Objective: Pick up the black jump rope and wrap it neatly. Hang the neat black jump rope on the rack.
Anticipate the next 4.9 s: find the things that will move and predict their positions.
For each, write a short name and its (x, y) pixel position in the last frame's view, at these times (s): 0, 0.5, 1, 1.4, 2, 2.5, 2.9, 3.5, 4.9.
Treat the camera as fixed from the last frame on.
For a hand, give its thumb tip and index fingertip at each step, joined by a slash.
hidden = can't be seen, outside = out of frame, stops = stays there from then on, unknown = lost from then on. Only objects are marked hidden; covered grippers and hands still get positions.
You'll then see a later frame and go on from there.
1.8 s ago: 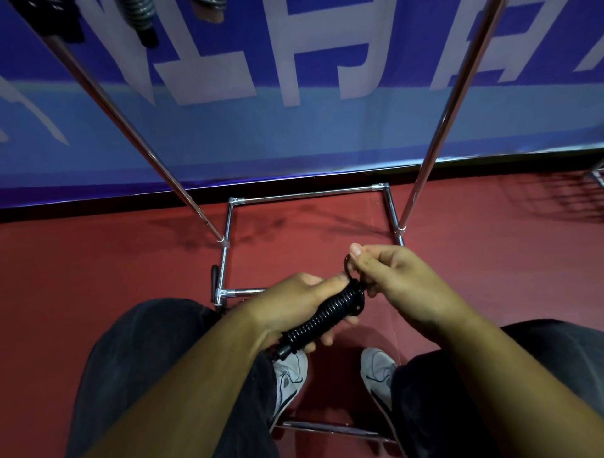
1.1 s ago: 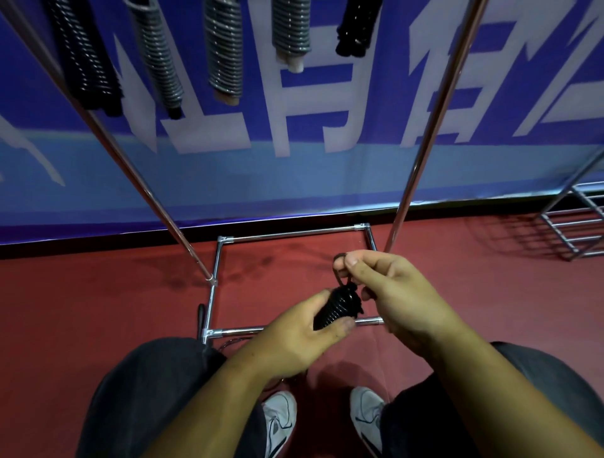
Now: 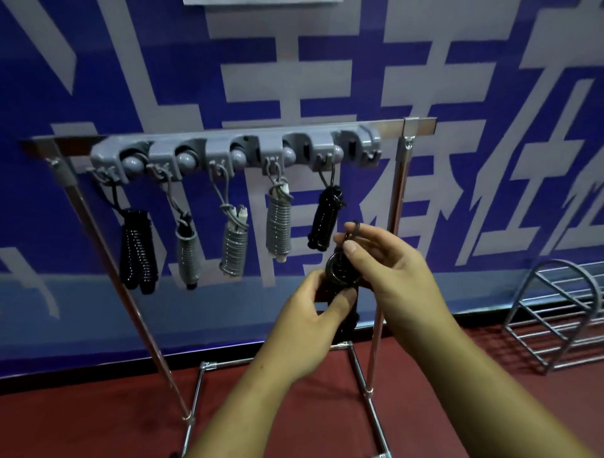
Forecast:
black jump rope with glossy coiled cord: (342, 281) (366, 209) (366, 223) (375, 213) stops
black jump rope with matte handles: outside outside outside outside outside outside outside outside (304, 386)
left hand: (349, 286)/(351, 273) (376, 209)/(369, 188) (360, 235)/(355, 215) (324, 285)/(326, 276) (197, 390)/(204, 388) outside outside outside (288, 396)/(302, 409)
right hand: (349, 248)/(346, 229) (383, 155)/(376, 151) (385, 178)/(381, 181) (344, 263)/(341, 270) (234, 398)/(230, 405) (220, 455)/outside outside outside (285, 367)/(271, 383)

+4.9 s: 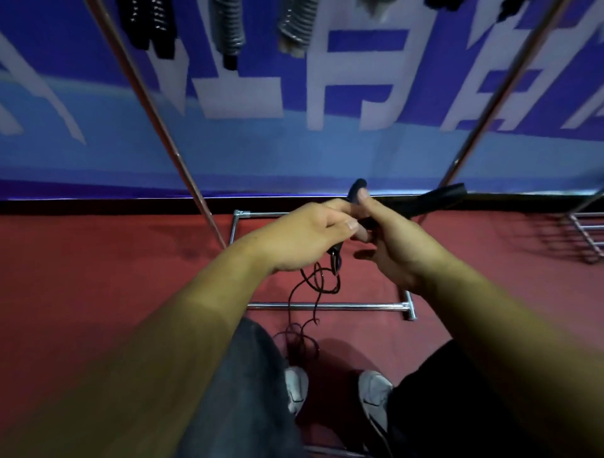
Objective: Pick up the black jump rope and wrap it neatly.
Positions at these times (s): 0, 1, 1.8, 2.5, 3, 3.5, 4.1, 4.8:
black jump rope with matte handles: (389, 208) (435, 217) (383, 246) (361, 267) (365, 269) (331, 221) (339, 203) (361, 238)
left hand: (356, 223)/(370, 240) (389, 249)/(388, 250) (359, 189)/(367, 167) (374, 231)/(349, 264) (378, 234)/(340, 267) (308, 198)/(309, 219) (329, 208)/(333, 222) (337, 204)/(345, 235)
right hand: (355, 191)/(332, 210) (410, 198)/(397, 211) (357, 242)/(369, 261) (348, 283)/(367, 293) (348, 286)/(368, 301) (403, 202)/(388, 237) (378, 215)/(365, 230) (348, 270)/(334, 264)

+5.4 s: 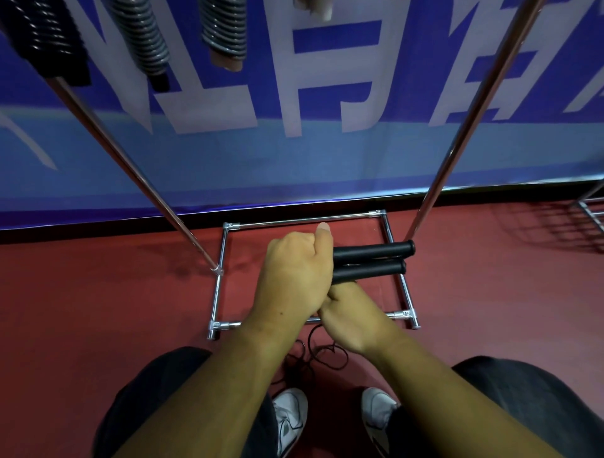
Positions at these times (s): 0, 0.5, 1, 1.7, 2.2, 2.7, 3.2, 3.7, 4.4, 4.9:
black jump rope with matte handles: (349, 264) (339, 247) (309, 228) (312, 298) (344, 315) (331, 259) (327, 257) (358, 272) (385, 279) (373, 296)
left hand: (322, 220)/(314, 271) (303, 210)/(315, 256) (273, 199)/(282, 247) (294, 259)/(285, 282) (345, 258)/(321, 304) (311, 238)/(317, 275) (301, 235)/(302, 260) (358, 257)/(338, 263) (307, 247)/(354, 282) (322, 256)/(358, 282)
right hand: (313, 289)/(303, 300) (309, 279)/(308, 305) (299, 288)/(301, 307) (320, 304)/(319, 297) (335, 275)/(354, 303) (336, 269)/(334, 290) (313, 278)/(314, 309) (373, 229)/(350, 310) (378, 257)/(382, 296) (347, 272)/(316, 281)

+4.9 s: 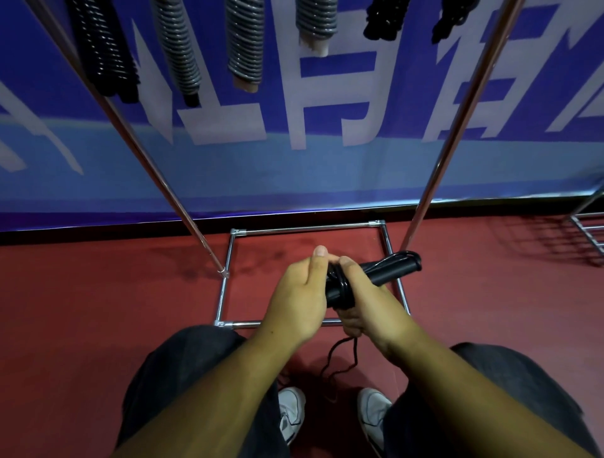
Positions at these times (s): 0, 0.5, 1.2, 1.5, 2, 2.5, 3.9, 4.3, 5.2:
black jump rope with matte handles: (361, 278) (370, 260) (368, 260) (364, 261) (334, 245) (320, 244) (332, 245) (323, 236) (331, 248)
left hand: (319, 244)/(348, 266) (360, 258)/(366, 252) (357, 271)/(364, 255) (350, 267)/(354, 256) (323, 245)/(334, 240) (312, 254)/(313, 236) (324, 240)/(325, 251) (317, 237)/(315, 236) (322, 228)/(332, 232)
right hand: (339, 258)/(313, 265) (353, 253)/(347, 276) (350, 251)/(337, 276) (345, 245)/(336, 282) (335, 264)/(328, 286) (317, 261)/(326, 295) (334, 243)/(332, 282) (328, 260)/(326, 288) (332, 245)/(348, 281)

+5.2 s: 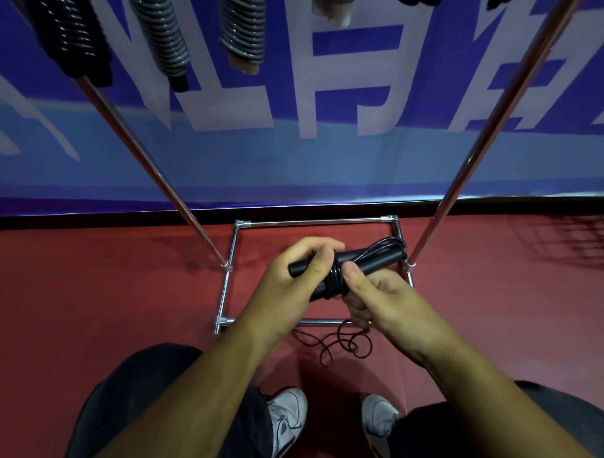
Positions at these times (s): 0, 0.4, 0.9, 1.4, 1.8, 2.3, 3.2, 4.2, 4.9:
black jump rope with matte handles: (343, 266) (339, 266) (345, 268) (336, 276) (340, 276) (350, 264) (332, 250) (334, 264) (330, 271)
left hand: (333, 245)/(345, 246) (327, 240)/(338, 254) (297, 230)/(340, 253) (274, 225)/(320, 264) (272, 221)/(324, 267) (332, 238)/(350, 254) (328, 257)/(323, 247) (275, 224)/(334, 246) (272, 222)/(323, 258)
right hand: (344, 262)/(362, 307) (341, 263)/(338, 310) (336, 273)/(365, 310) (323, 280)/(345, 314) (320, 275)/(336, 330) (335, 263)/(355, 317) (342, 284)/(328, 307) (328, 263)/(324, 304) (320, 275)/(326, 302)

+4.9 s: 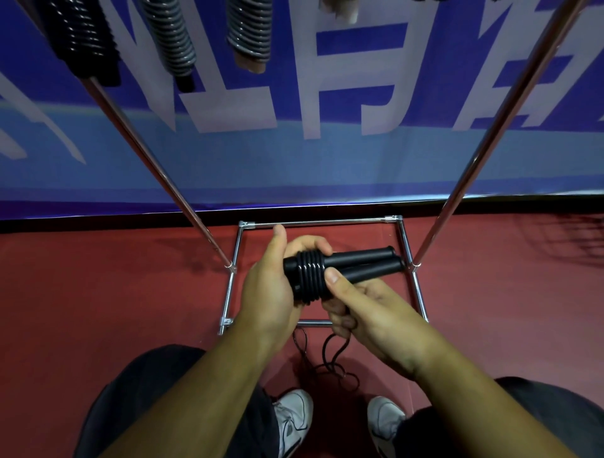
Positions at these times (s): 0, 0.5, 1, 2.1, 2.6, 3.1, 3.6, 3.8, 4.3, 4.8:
black jump rope with matte handles: (338, 270) (350, 260) (339, 256) (341, 262) (337, 263) (333, 246) (339, 246) (356, 260) (353, 264) (344, 255)
left hand: (279, 222)/(330, 257) (315, 221)/(348, 237) (333, 259)/(336, 249) (309, 232)/(341, 242) (309, 229)/(329, 250) (328, 252)/(329, 231) (333, 264)/(331, 231) (346, 283)/(353, 237) (327, 236)/(344, 235) (339, 256)/(334, 233)
right hand: (328, 274)/(334, 301) (340, 259)/(365, 304) (337, 270)/(346, 308) (339, 264)/(346, 314) (329, 264)/(348, 317) (337, 273)/(344, 287) (345, 260)/(341, 297) (358, 243)/(355, 297) (353, 252)/(369, 279) (344, 258)/(359, 295)

